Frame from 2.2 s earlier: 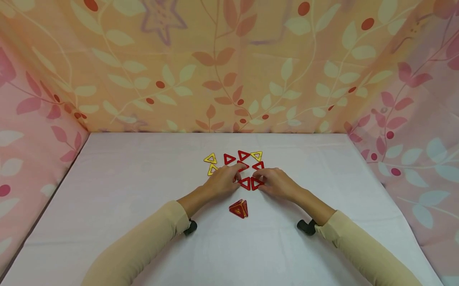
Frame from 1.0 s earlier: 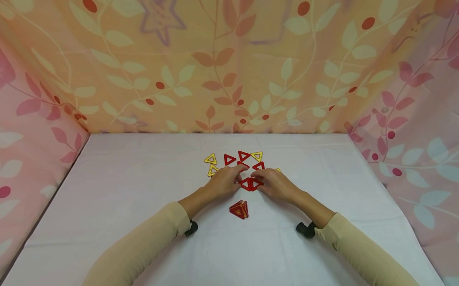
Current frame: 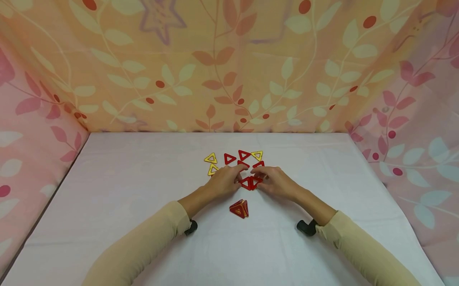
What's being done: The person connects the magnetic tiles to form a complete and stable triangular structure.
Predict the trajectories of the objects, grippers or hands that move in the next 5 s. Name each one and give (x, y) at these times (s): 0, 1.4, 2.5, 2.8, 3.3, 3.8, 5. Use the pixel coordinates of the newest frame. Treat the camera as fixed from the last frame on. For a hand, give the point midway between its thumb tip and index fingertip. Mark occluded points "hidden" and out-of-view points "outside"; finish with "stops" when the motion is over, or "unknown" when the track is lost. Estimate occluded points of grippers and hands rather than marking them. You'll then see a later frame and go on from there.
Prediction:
left hand: (244, 178) (244, 177) (232, 167) (232, 167) (233, 168) (236, 170) (240, 171)

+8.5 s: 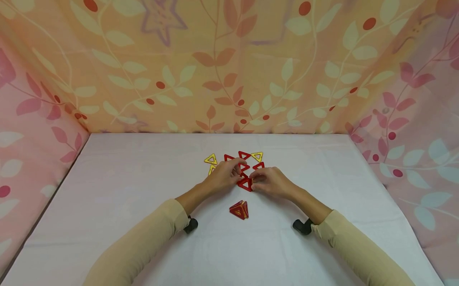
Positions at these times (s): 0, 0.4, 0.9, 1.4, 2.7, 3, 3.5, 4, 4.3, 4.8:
left hand: (243, 172) (244, 174) (245, 176) (246, 177) (245, 179) (245, 179) (244, 176) (241, 177) (232, 171) (215, 176)

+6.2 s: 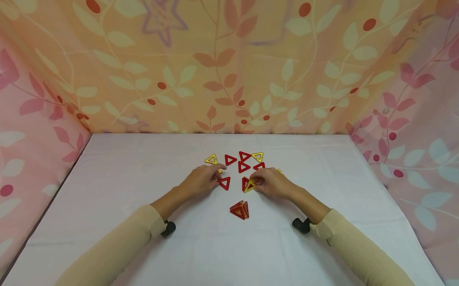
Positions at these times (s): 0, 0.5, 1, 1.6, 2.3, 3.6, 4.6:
red and yellow triangular magnetic tile: (225, 183) (232, 184) (234, 184) (236, 185) (236, 185) (241, 183) (244, 182)
left hand: (222, 178) (230, 179) (232, 177) (234, 177) (235, 176) (243, 174) (249, 176)

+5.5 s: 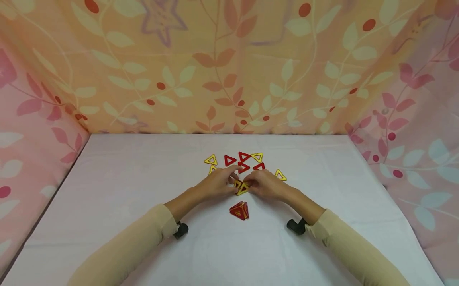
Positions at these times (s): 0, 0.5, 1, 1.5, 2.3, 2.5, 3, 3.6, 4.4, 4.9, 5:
red and yellow triangular magnetic tile: (243, 189) (239, 195) stops
red and yellow triangular magnetic tile: (237, 186) (233, 191) stops
red triangular magnetic tile: (260, 168) (260, 168) (260, 168) (260, 168) (260, 168) (260, 168) (260, 167) (258, 171) (254, 175) (250, 177) (248, 178)
left hand: (240, 181) (236, 187) (235, 190) (233, 188) (237, 166) (239, 165) (242, 165) (240, 166) (237, 169) stops
right hand: (244, 187) (241, 192) (240, 195) (241, 194) (256, 168) (257, 166) (259, 167) (257, 172) (251, 177) (247, 178) (247, 178)

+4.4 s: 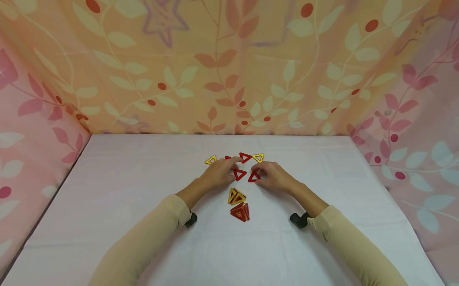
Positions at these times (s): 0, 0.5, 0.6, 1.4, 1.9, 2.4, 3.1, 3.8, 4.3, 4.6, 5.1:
left hand: (238, 170) (239, 172) (239, 172) (242, 171) (242, 171) (242, 170) (242, 170) (242, 168) (234, 156) (231, 157) (231, 162)

